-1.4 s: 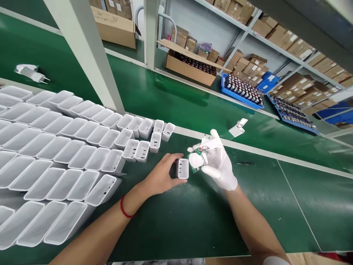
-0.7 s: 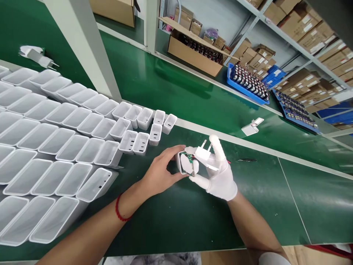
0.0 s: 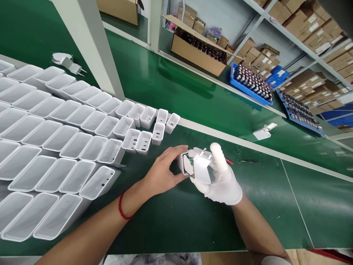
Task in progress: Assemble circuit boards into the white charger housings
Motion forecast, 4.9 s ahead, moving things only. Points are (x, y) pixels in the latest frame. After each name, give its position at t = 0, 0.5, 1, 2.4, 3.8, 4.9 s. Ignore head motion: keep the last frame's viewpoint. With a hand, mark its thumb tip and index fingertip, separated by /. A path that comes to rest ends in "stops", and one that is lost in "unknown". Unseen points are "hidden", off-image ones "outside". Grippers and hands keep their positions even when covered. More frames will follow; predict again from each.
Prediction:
white charger housing: (184, 164) (182, 162) (184, 167) (199, 166) (199, 146) (272, 124)
circuit board with white plug cap: (194, 164) (181, 155) (188, 156) (203, 160) (210, 134) (280, 116)
white charger housing: (158, 133) (158, 133) (158, 133) (158, 133) (158, 133) (172, 150)
circuit board with white plug cap: (67, 63) (67, 63) (67, 63) (67, 63) (67, 63) (188, 104)
left hand: (188, 171)/(189, 149) (187, 167)/(181, 146) (183, 155)/(188, 148) (182, 159)/(185, 147) (177, 159)/(184, 147) (183, 165)/(185, 145)
right hand: (193, 179)/(216, 142) (184, 168)/(182, 143) (185, 164)/(179, 166) (188, 159)/(179, 159) (214, 139)/(205, 136) (186, 110)/(196, 105)

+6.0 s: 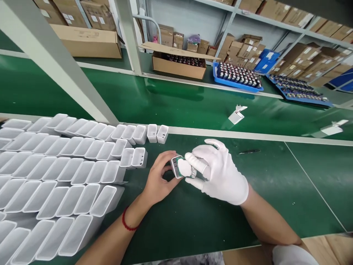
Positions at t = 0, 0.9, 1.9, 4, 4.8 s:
white charger housing: (178, 167) (179, 169) (174, 165) (176, 161) (182, 150)
circuit board with white plug cap: (186, 168) (186, 167) (175, 157) (181, 152) (192, 136)
left hand: (181, 175)/(178, 157) (179, 175)/(182, 158) (171, 162)/(175, 152) unknown
right hand: (189, 172)/(187, 157) (189, 170)/(185, 163) (175, 168)/(167, 159) (178, 161)/(174, 153) (186, 147)/(184, 142)

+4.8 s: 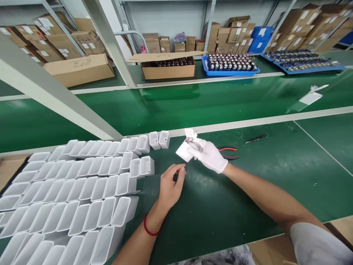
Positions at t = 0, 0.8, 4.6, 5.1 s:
white charger housing: (185, 152) (207, 113) (315, 109) (315, 109)
circuit board with white plug cap: (190, 136) (204, 107) hidden (330, 98)
right hand: (188, 148)/(185, 143) (209, 116)/(211, 108) unknown

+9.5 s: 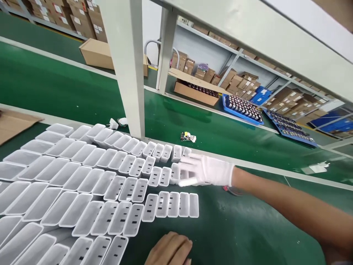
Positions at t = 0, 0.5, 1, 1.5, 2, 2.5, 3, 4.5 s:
white charger housing: (194, 205) (194, 205) (205, 218) (224, 224) (223, 221) (217, 205) (216, 195) (222, 207)
circuit board with white plug cap: (188, 137) (195, 139) (244, 175) (247, 206) (246, 200) (245, 198) (237, 199) (236, 210)
right hand: (195, 173)/(179, 184) (192, 145)/(195, 134) (247, 182)/(232, 166) (246, 200)/(230, 185) (238, 210)/(238, 181) (239, 203)/(240, 181) (235, 206)/(231, 185) (236, 215)/(234, 210)

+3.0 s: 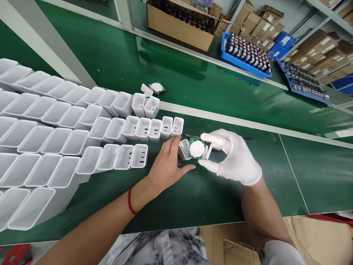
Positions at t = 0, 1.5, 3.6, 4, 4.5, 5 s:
white charger housing: (184, 150) (186, 161) (182, 155) (184, 157) (194, 160) (195, 160)
circuit board with white plug cap: (197, 149) (194, 162) (176, 148) (176, 150) (184, 161) (189, 162)
circuit board with white plug cap: (154, 88) (154, 88) (225, 110) (221, 157) hidden hidden
left hand: (191, 163)/(183, 137) (187, 165)/(192, 149) (178, 148)/(185, 140) (175, 148)/(182, 138) (185, 160)/(190, 147) (187, 162)/(189, 154)
right hand: (201, 159)/(200, 137) (200, 168)/(198, 163) (225, 107)/(229, 102) (220, 146)/(216, 136) (196, 166)/(191, 137) (194, 160)/(180, 147)

